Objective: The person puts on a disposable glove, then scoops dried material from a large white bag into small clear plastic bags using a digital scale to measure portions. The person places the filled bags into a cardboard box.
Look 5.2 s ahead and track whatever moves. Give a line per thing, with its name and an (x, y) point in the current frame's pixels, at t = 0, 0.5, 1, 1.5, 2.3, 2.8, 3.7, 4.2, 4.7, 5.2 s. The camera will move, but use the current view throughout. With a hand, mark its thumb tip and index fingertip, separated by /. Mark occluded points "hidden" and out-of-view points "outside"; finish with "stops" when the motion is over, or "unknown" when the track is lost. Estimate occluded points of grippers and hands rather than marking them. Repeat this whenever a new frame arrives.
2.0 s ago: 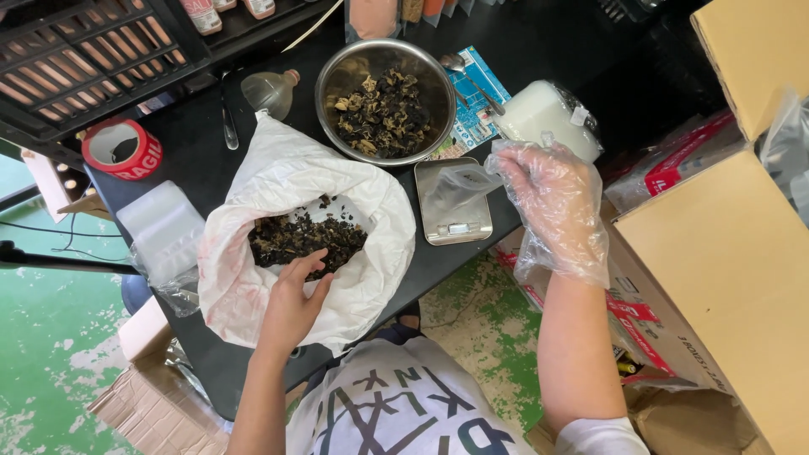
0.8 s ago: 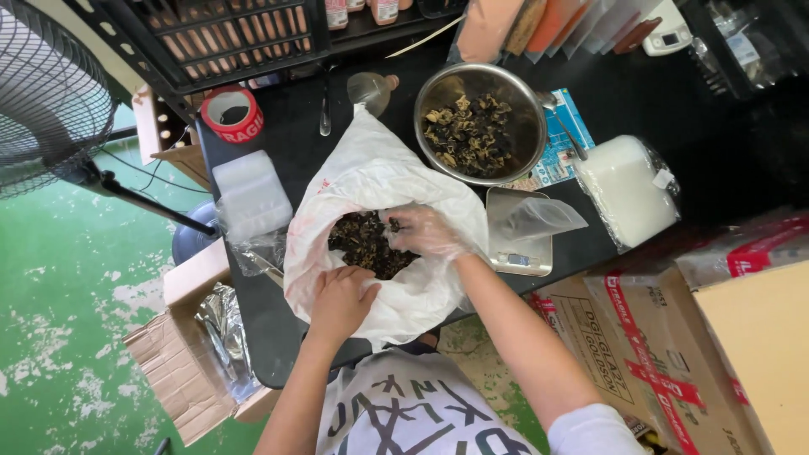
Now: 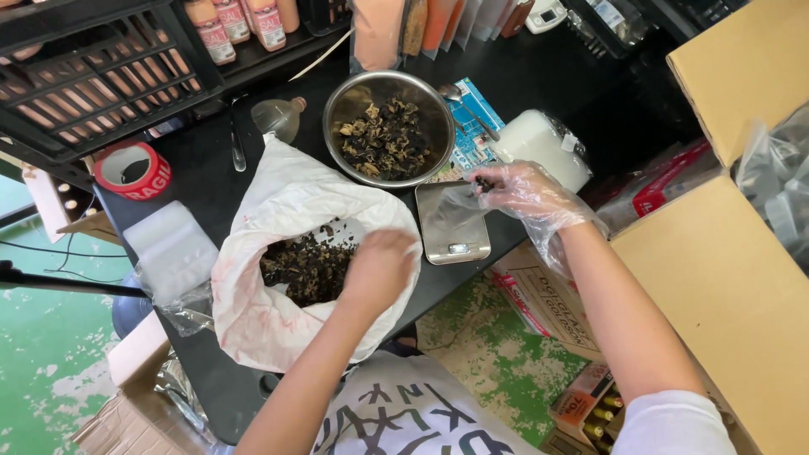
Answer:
left hand: (411, 255)/(413, 242) (449, 212)/(463, 207) (451, 208)/(464, 211) (389, 233)/(391, 239) (334, 302)/(331, 302) (344, 280)/(335, 251) (337, 275)/(337, 265) (340, 276)/(332, 271) (320, 268)/(307, 251) (442, 223)/(436, 195)
right hand: (480, 204)/(468, 174) (483, 200)/(463, 175) (484, 181)/(470, 158) (400, 237)/(392, 231) (350, 267)/(352, 259) (342, 272)/(342, 260) (489, 191)/(488, 177) (485, 189)/(485, 176) (453, 193)/(454, 165) (460, 199)/(462, 198)

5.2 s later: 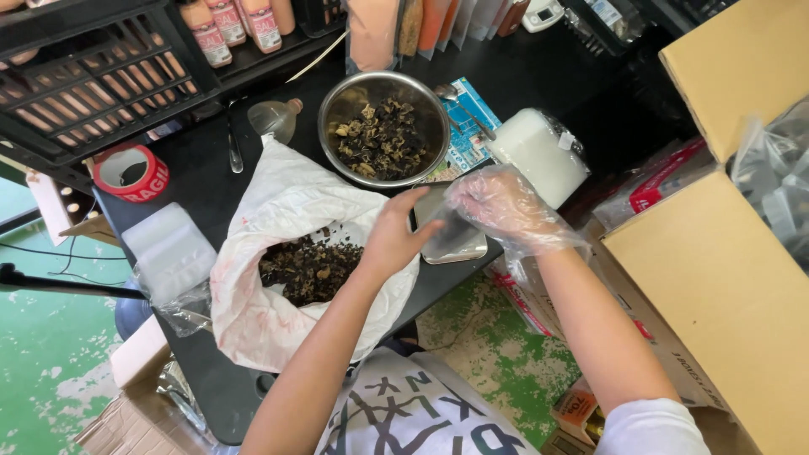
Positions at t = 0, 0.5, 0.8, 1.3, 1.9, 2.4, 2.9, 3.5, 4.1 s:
clear plastic zip pouch: (450, 221) (453, 241) (458, 242) (450, 268) (442, 263) (442, 265) (445, 248) (481, 220) (510, 164)
left hand: (435, 226)/(429, 198) (461, 199)/(465, 204) (456, 202)/(460, 206) (454, 221)/(459, 223) (443, 225)/(446, 224) (441, 229)/(447, 230) (454, 209)/(459, 210) (473, 178)/(474, 175) (407, 215)/(413, 210)
right hand: (451, 202)/(454, 201) (482, 208)/(483, 208) (490, 216)/(485, 220) (476, 248)/(470, 244) (463, 223)/(460, 237) (453, 236)/(447, 240) (462, 227)/(463, 227) (533, 209)/(529, 205) (493, 215)/(499, 219)

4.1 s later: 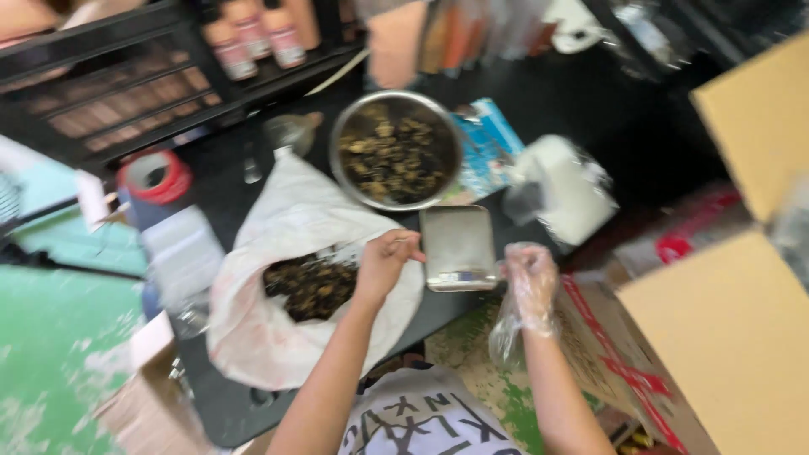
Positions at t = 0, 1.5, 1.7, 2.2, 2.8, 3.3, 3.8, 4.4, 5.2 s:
clear plastic zip pouch: hidden (235, 209) (284, 219) (329, 235) (217, 202) (227, 191) (224, 193) (214, 158) (249, 199)
left hand: (415, 243)/(421, 238) (271, 268)/(268, 259) (284, 262)/(288, 264) (305, 240)/(299, 245) (310, 219)/(296, 209) (247, 210)/(251, 214) (266, 192)/(253, 192) (244, 200)/(245, 197) (291, 227)/(282, 227)
right hand: (506, 250)/(512, 254) (259, 262)/(264, 266) (296, 252)/(300, 262) (340, 238)/(351, 225) (356, 265)/(344, 248) (298, 235)/(290, 214) (264, 218)/(263, 209) (249, 188)/(254, 196) (294, 220)/(290, 220)

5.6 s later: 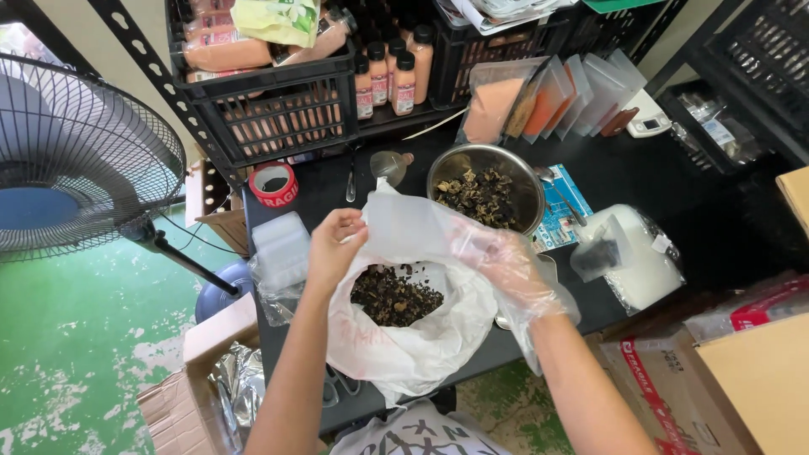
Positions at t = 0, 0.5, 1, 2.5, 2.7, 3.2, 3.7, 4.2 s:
clear plastic zip pouch: (417, 229) (407, 247) (397, 250) (380, 267) (382, 269) (430, 270) (504, 203) (508, 222)
left hand: (368, 230)/(361, 217) (370, 238)/(359, 237) (354, 243)/(350, 241) (377, 220)/(364, 226) (380, 229)/(363, 231) (428, 244)/(431, 229) (520, 234)/(482, 177) (521, 248)/(484, 190)
right hand: (446, 244)/(451, 230) (424, 277)/(430, 251) (411, 279)/(414, 250) (390, 319)/(387, 291) (397, 316)/(390, 285) (484, 221)/(484, 194) (540, 189)/(546, 156) (538, 190)/(526, 169)

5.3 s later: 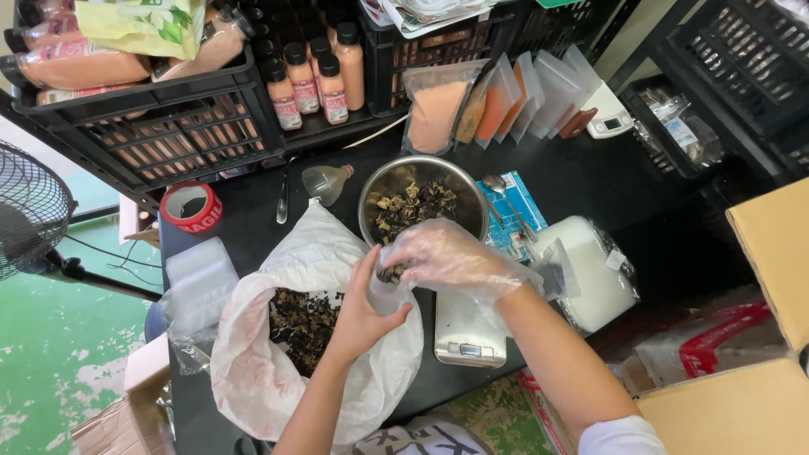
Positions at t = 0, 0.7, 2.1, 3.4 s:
clear plastic zip pouch: (389, 288) (353, 331) (367, 317) (397, 388)
left hand: (413, 308)/(379, 247) (348, 312)/(360, 265) (348, 274)/(389, 269) (387, 320)/(429, 325)
right hand: (400, 272)/(379, 258) (401, 254)/(406, 250) (394, 249)/(392, 214) (404, 327)/(393, 335)

